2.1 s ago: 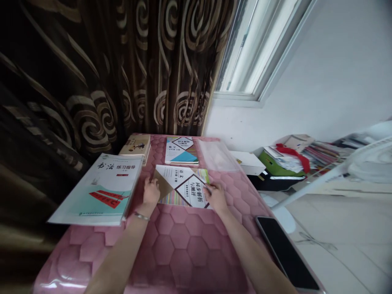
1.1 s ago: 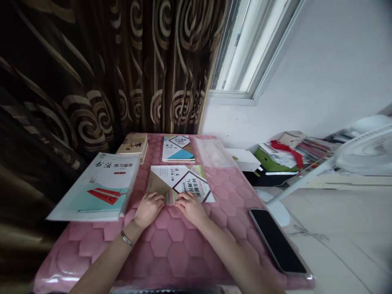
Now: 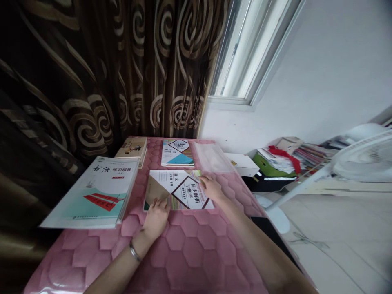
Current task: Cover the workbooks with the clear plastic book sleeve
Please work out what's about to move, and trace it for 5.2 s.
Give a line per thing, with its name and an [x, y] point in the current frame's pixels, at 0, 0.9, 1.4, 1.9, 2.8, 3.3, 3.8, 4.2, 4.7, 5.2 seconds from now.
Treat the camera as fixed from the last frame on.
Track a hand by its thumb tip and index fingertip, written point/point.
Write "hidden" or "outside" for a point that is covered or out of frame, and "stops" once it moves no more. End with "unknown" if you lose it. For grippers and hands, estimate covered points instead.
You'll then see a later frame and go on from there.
white and brown Chinese workbook: [178, 189] [179, 207] [178, 199] [178, 197] [178, 197] [179, 197] [185, 207] [181, 212] [177, 183] [178, 186]
left hand: [164, 210]/[168, 211] [146, 204]/[154, 199] [155, 193]/[161, 190] [163, 227]/[166, 227] [155, 230]/[155, 234] [154, 230]/[156, 233] [150, 203]/[156, 205] [180, 242]/[183, 242] [164, 204]/[169, 203] [163, 206]/[167, 206]

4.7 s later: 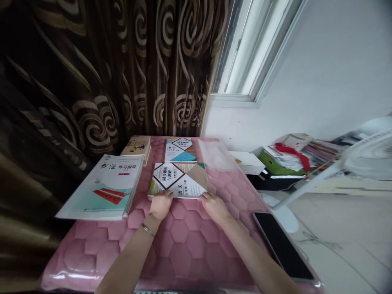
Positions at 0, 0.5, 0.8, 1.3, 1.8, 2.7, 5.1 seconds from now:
white and brown Chinese workbook: [180, 180] [181, 183] [181, 183] [182, 182] [191, 200] [185, 196] [184, 184]
left hand: [168, 199]/[173, 199] [167, 201]/[171, 202] [154, 200]/[158, 201] [149, 199]/[153, 200] [157, 188]/[156, 190] [165, 182]/[165, 176] [160, 180]/[161, 182]
right hand: [205, 202]/[201, 203] [173, 203]/[173, 204] [202, 201]/[200, 203] [216, 203]/[211, 204] [195, 242]/[193, 248] [158, 222]/[159, 224] [205, 177]/[202, 181]

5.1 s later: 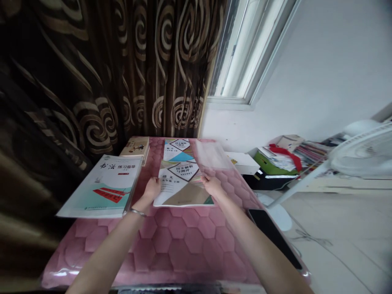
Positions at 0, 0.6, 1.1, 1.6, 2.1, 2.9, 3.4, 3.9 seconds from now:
white and brown Chinese workbook: [182, 183] [173, 177] [108, 184] [109, 189] [109, 189] [106, 188] [108, 187] [111, 186]
left hand: [158, 179]/[160, 181] [146, 173]/[148, 176] [81, 183]/[84, 185] [83, 187]/[85, 188] [86, 185]/[88, 188] [85, 184]/[90, 188] [85, 183]/[91, 187] [92, 177]/[98, 178]
right hand: [202, 176]/[200, 180] [195, 173]/[192, 178] [136, 175]/[135, 179] [134, 181]/[133, 185] [133, 182]/[133, 186] [132, 187]/[134, 187] [132, 190]/[133, 188] [137, 180]/[134, 181]

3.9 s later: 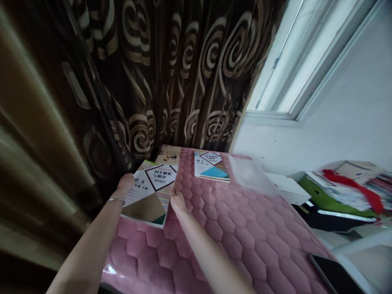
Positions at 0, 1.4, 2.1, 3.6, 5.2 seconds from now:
clear plastic book sleeve: [250, 175] [252, 173] [253, 173] [244, 231] [228, 233]
left hand: [133, 178]/[136, 180] [206, 208]/[205, 199] [206, 208]/[205, 200] [239, 259]/[237, 242] [179, 213]/[178, 201]
right hand: [173, 188]/[169, 189] [247, 186]/[244, 182] [246, 182]/[243, 183] [284, 249]/[277, 242] [285, 239]/[274, 230]

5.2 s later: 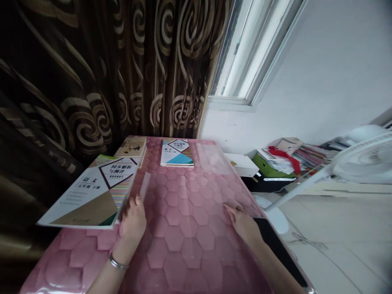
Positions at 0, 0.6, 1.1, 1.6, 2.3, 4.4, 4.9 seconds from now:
white and blue math workbook: [177, 153] [177, 153] [176, 152] [175, 151] [176, 158] [219, 214] [220, 214]
left hand: [137, 209]/[137, 196] [182, 217]/[187, 205] [183, 219]/[188, 205] [184, 219]/[188, 205] [184, 219]/[188, 205] [184, 217]/[186, 204] [200, 239]/[192, 210]
right hand: [231, 211]/[224, 205] [223, 198]/[218, 194] [188, 159]/[192, 164] [186, 159]/[187, 159] [187, 171]/[180, 169] [229, 201]/[225, 202] [228, 200]/[224, 201]

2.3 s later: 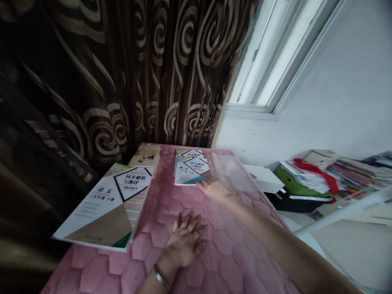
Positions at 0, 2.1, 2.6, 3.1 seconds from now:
white and blue math workbook: [193, 171] [250, 247] [253, 248] [254, 250]
left hand: [203, 244]/[207, 227] [203, 240]/[204, 224] [225, 275]/[212, 233] [225, 280]/[215, 236]
right hand: [205, 186]/[197, 182] [257, 225]/[250, 225] stops

